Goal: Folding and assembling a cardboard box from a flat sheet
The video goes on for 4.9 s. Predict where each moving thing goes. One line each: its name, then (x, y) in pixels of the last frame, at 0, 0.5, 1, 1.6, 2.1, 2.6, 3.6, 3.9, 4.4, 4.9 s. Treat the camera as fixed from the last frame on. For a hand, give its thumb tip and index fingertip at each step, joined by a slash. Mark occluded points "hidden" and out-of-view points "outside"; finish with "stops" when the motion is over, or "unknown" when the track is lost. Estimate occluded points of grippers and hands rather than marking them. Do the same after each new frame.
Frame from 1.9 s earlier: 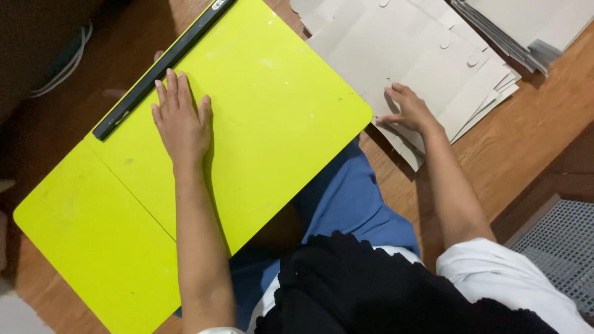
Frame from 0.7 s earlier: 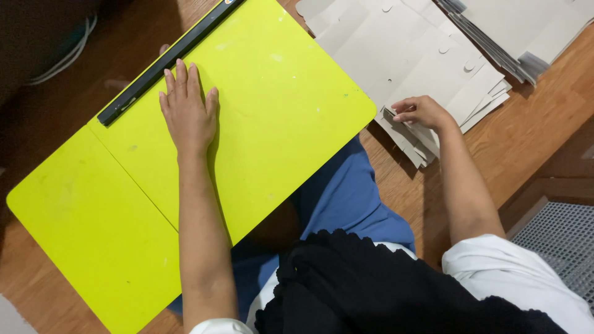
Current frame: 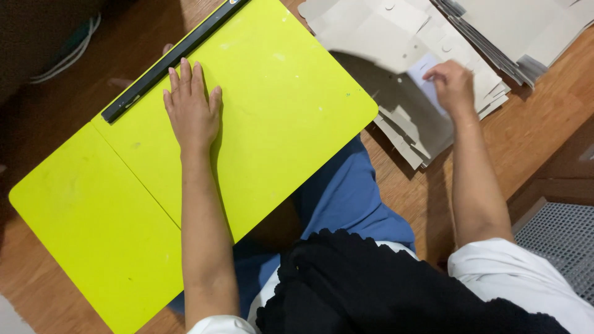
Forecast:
die-cut cardboard box sheet: (394, 46) outside (238, 116) (157, 139) (168, 142) (155, 139) (140, 146) (169, 150) (168, 154) (169, 148)
left hand: (216, 89)/(197, 64) (214, 90)/(198, 69) (81, 130)/(133, 85) (76, 139)/(44, 119) (167, 154)/(136, 131) (151, 153)/(124, 130) (222, 246)/(182, 221) (223, 257)/(196, 232) (193, 235)/(161, 223) (251, 229)/(228, 202)
right hand: (433, 73)/(424, 79) outside (215, 169)/(188, 159) (137, 204)/(104, 182) (146, 125)/(136, 102) (209, 64)/(204, 38) (246, 168)/(210, 147) (296, 190)/(247, 179) (266, 162)/(256, 156) (253, 246)/(211, 208)

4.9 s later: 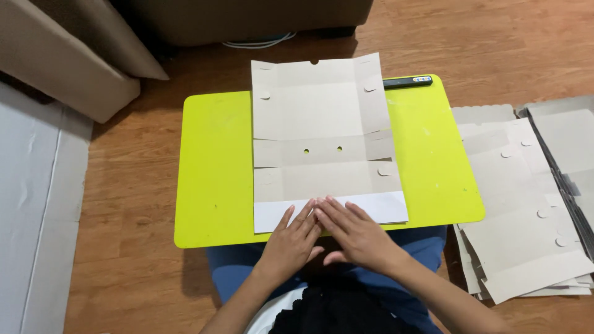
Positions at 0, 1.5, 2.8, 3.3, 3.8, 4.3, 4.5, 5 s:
die-cut cardboard box sheet: (323, 150) (317, 148) (325, 166) (321, 174) stops
left hand: (320, 250)/(324, 216) (290, 246)/(291, 213) (266, 194)/(239, 163) (329, 206)/(331, 180) (320, 209)/(325, 180) (310, 241)/(309, 199) (310, 239)/(299, 200) (321, 248)/(334, 202)
right hand: (322, 264)/(318, 211) (383, 245)/(384, 191) (392, 170)/(404, 152) (384, 176)/(396, 155) (300, 211)/(302, 176) (352, 197)/(358, 168) (351, 194)/(363, 166) (318, 134)/(320, 108)

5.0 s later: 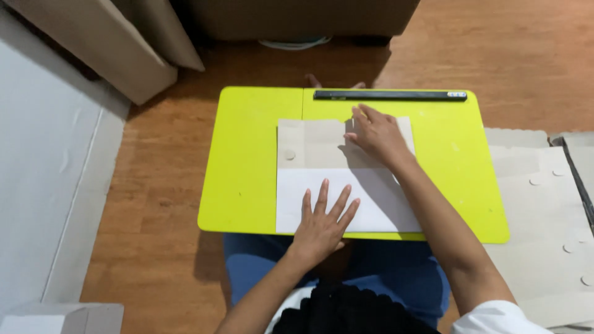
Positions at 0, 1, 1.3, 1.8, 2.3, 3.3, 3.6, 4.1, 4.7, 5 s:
die-cut cardboard box sheet: (345, 174) (350, 183) (347, 183) (347, 184) (346, 182) (347, 185) (348, 182) (351, 180) (356, 195) (352, 200)
left hand: (339, 245)/(358, 202) (354, 203)/(352, 169) (347, 169)/(341, 145) (313, 166)/(307, 141) (312, 165)/(307, 142) (282, 151)/(259, 128) (291, 155)/(286, 150) (315, 175)/(304, 156) (303, 267)/(302, 241) (304, 279)/(306, 235)
right hand: (348, 134)/(354, 109) (351, 179)/(347, 157) (346, 173)/(350, 148) (375, 163)/(393, 140) (313, 172)/(318, 145) (425, 135)/(424, 133) (424, 136)/(418, 143) (401, 155)/(398, 144) (432, 272)/(413, 246) (417, 285)/(405, 245)

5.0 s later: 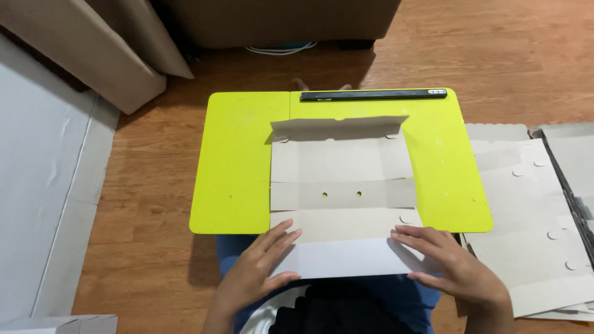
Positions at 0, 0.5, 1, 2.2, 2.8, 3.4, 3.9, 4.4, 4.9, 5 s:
die-cut cardboard box sheet: (343, 197) (339, 164) (340, 158) (341, 135) (341, 136) (338, 136) (340, 133) (330, 134) stops
left hand: (299, 276)/(299, 232) (297, 233)/(310, 215) (295, 228)/(295, 231) (303, 215)/(308, 202) (298, 216)/(307, 203) (295, 219)/(272, 199) (300, 210)/(277, 196) (326, 218)/(322, 212) (357, 252)/(363, 215) (356, 252)/(363, 215)
right hand: (409, 277)/(396, 238) (398, 233)/(396, 231) (386, 248)/(387, 232) (431, 110)/(436, 98) (400, 197)/(418, 172) (357, 219)/(374, 190) (363, 228)/(364, 208) (363, 228)/(359, 211) (403, 203)/(405, 188) (414, 190)/(431, 172)

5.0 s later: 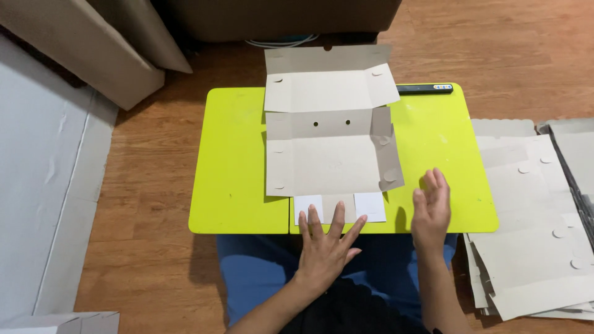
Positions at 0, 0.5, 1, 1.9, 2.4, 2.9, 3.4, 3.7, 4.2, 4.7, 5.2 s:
die-cut cardboard box sheet: (331, 133) (327, 135) (325, 136) (336, 142) (339, 150) (337, 165) (336, 166) (335, 166) (335, 166) (337, 166) (343, 173)
left hand: (358, 253)/(366, 216) (355, 254)/(358, 222) (278, 189)/(266, 166) (346, 190)/(331, 159) (349, 203)/(336, 171) (309, 175)/(303, 150) (300, 177)/(283, 152) (297, 178)/(279, 154) (323, 179)/(306, 150) (335, 187)/(319, 162) (342, 197)/(325, 170)
right hand: (418, 191)/(436, 171) (348, 195)/(351, 178) (347, 200)/(351, 179) (343, 213)/(349, 191) (353, 165)/(365, 137) (336, 189)/(352, 160) (337, 187)/(351, 159) (337, 187)/(351, 160) (337, 187)/(350, 161) (400, 136)/(407, 120) (372, 130)/(379, 111)

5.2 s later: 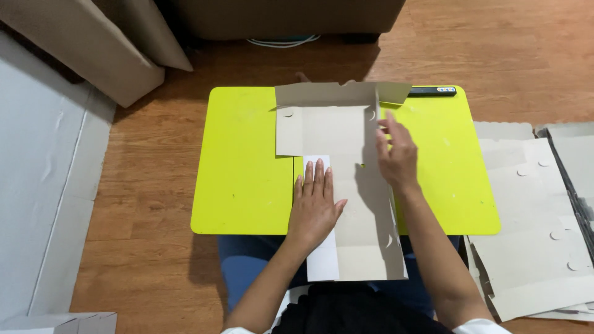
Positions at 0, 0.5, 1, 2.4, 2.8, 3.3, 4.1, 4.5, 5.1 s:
die-cut cardboard box sheet: (348, 174) (346, 178) (347, 181) (345, 183) (347, 189) (347, 193) stops
left hand: (346, 199)/(330, 171) (289, 151)/(271, 133) (306, 145)/(281, 119) (339, 150)/(322, 125) (339, 155)/(324, 131) (337, 151)/(329, 132) (337, 129)/(325, 113) (337, 127)/(322, 105) (338, 127)/(322, 105)
right hand: (378, 132)/(385, 113) (342, 150)/(357, 124) (337, 155)/(349, 131) (342, 152)/(358, 130) (375, 113)/(385, 103) (335, 129)/(348, 112) (341, 123)/(348, 110) (344, 121)/(358, 106) (343, 123)/(358, 107)

